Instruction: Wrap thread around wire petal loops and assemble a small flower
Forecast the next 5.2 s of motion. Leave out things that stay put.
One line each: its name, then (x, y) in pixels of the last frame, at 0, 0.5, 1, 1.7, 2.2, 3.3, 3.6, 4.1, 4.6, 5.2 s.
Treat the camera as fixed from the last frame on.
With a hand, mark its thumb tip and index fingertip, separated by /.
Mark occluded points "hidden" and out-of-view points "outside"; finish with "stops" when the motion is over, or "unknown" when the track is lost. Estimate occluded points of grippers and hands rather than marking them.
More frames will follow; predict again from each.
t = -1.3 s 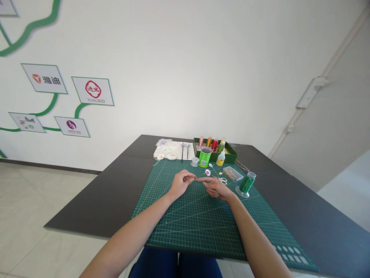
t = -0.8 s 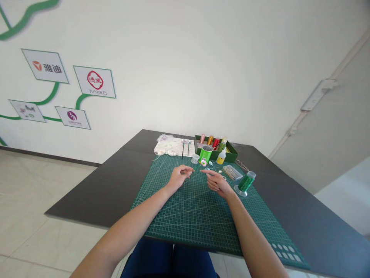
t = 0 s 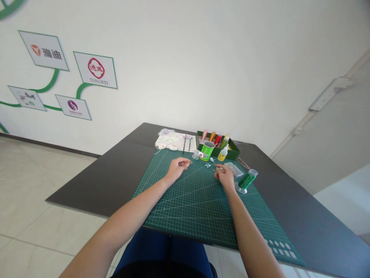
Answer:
small pink flower on green wire stem: (201, 155) (206, 160) (205, 161) (202, 159) (203, 166) (214, 191) (219, 191) (221, 180) (219, 172) (214, 165)
left hand: (190, 164)/(191, 163) (193, 168)/(195, 167) (193, 168)/(194, 168) (190, 167)/(192, 167) (189, 170)/(193, 170) (199, 184)/(203, 187) (203, 184)/(206, 187) (205, 179)/(204, 180) (203, 173)/(202, 175) (199, 169)/(201, 168)
right hand: (214, 166)/(214, 164) (204, 170)/(202, 163) (200, 171)/(194, 170) (201, 175)/(195, 174) (202, 176)/(195, 175) (214, 166)/(208, 163) (212, 167)/(205, 163) (208, 168)/(202, 166) (203, 173)/(199, 171) (203, 174)/(198, 172)

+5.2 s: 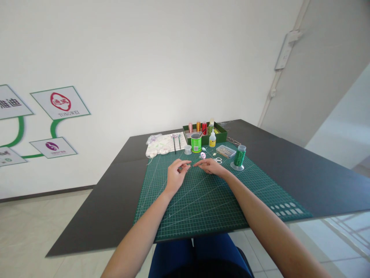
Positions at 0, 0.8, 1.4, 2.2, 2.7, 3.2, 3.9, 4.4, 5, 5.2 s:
small pink flower on green wire stem: (202, 156) (190, 150) (189, 153) (201, 166) (205, 172) (208, 175) (213, 172) (209, 164) (204, 158) (202, 157)
left hand: (190, 165)/(192, 163) (182, 162)/(183, 160) (178, 164)/(182, 162) (187, 171)/(192, 171) (189, 172)/(194, 173) (191, 174)/(196, 175) (197, 172)/(198, 174) (195, 169)/(195, 171) (190, 167)/(191, 165) (190, 166)/(192, 164)
right hand: (198, 167)/(193, 167) (198, 171)/(193, 171) (198, 177)/(193, 179) (202, 168)/(192, 166) (202, 164)/(193, 161) (203, 162)/(194, 161) (201, 164)/(194, 162) (199, 171)/(192, 170) (199, 173)/(192, 174) (199, 173)/(192, 175)

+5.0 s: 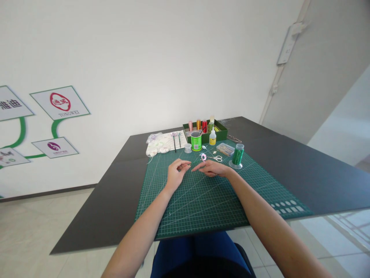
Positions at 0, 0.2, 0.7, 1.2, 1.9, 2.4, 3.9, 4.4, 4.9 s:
small pink flower on green wire stem: (203, 157) (202, 156) (196, 153) (179, 144) (160, 141) (154, 140) (183, 146) (195, 153) (195, 156)
left hand: (190, 165)/(191, 164) (190, 165)/(192, 163) (187, 164)/(187, 162) (175, 159)/(174, 155) (163, 154)/(160, 153) (158, 154)/(155, 152) (175, 158)/(177, 156) (185, 164)/(187, 162) (184, 164)/(186, 164)
right hand: (199, 171)/(192, 172) (199, 172)/(192, 173) (199, 172)/(191, 173) (203, 158)/(196, 157) (203, 156)/(202, 157) (211, 150)/(212, 157) (206, 153)/(203, 148) (188, 169)/(184, 163) (190, 171)/(185, 170)

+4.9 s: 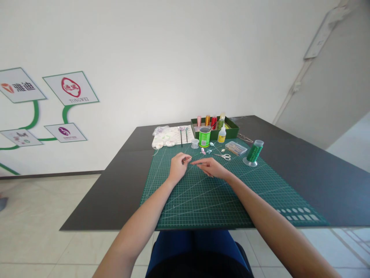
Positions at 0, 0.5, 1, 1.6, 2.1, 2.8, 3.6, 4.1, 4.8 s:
small pink flower on green wire stem: (203, 151) (209, 162) (215, 174) (223, 177) (211, 152) (196, 146) (201, 151) (210, 166) (215, 171)
left hand: (190, 159)/(192, 158) (190, 162)/(194, 163) (198, 170)/(202, 172) (206, 171)/(206, 174) (197, 159)/(196, 160) (185, 154)/(187, 153) (185, 157)/(190, 157) (193, 164)/(198, 164) (197, 167)/(202, 169)
right hand: (197, 166)/(191, 165) (205, 163)/(197, 163) (219, 150)/(211, 147) (212, 151)/(206, 148) (206, 163)/(201, 162) (206, 165)/(200, 166) (207, 172)/(200, 175) (210, 165)/(202, 166) (212, 155)/(203, 153)

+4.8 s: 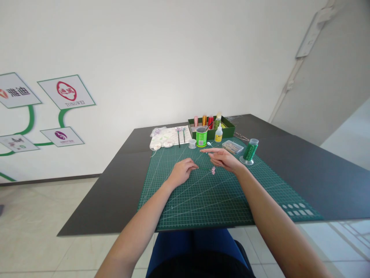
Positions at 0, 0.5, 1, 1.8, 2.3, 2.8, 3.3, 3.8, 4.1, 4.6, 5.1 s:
small pink flower on green wire stem: (213, 171) (217, 172) (216, 163) (208, 152) (203, 148) (194, 143) (191, 141) (201, 146) stops
left hand: (194, 167)/(200, 169) (198, 167)/(202, 170) (198, 164)/(201, 165) (192, 158)/(194, 159) (190, 157)/(192, 156) (188, 157)/(187, 153) (187, 156)/(185, 153) (193, 160)/(193, 158) (193, 160)/(193, 157) (192, 159)/(192, 158) (192, 159)/(190, 158)
right hand: (209, 155)/(200, 153) (207, 155)/(199, 153) (204, 158)/(198, 157) (202, 161)/(196, 159) (202, 162)/(196, 161) (205, 158)/(198, 156) (215, 150)/(214, 150) (192, 163)/(189, 162) (192, 160)/(189, 161) stops

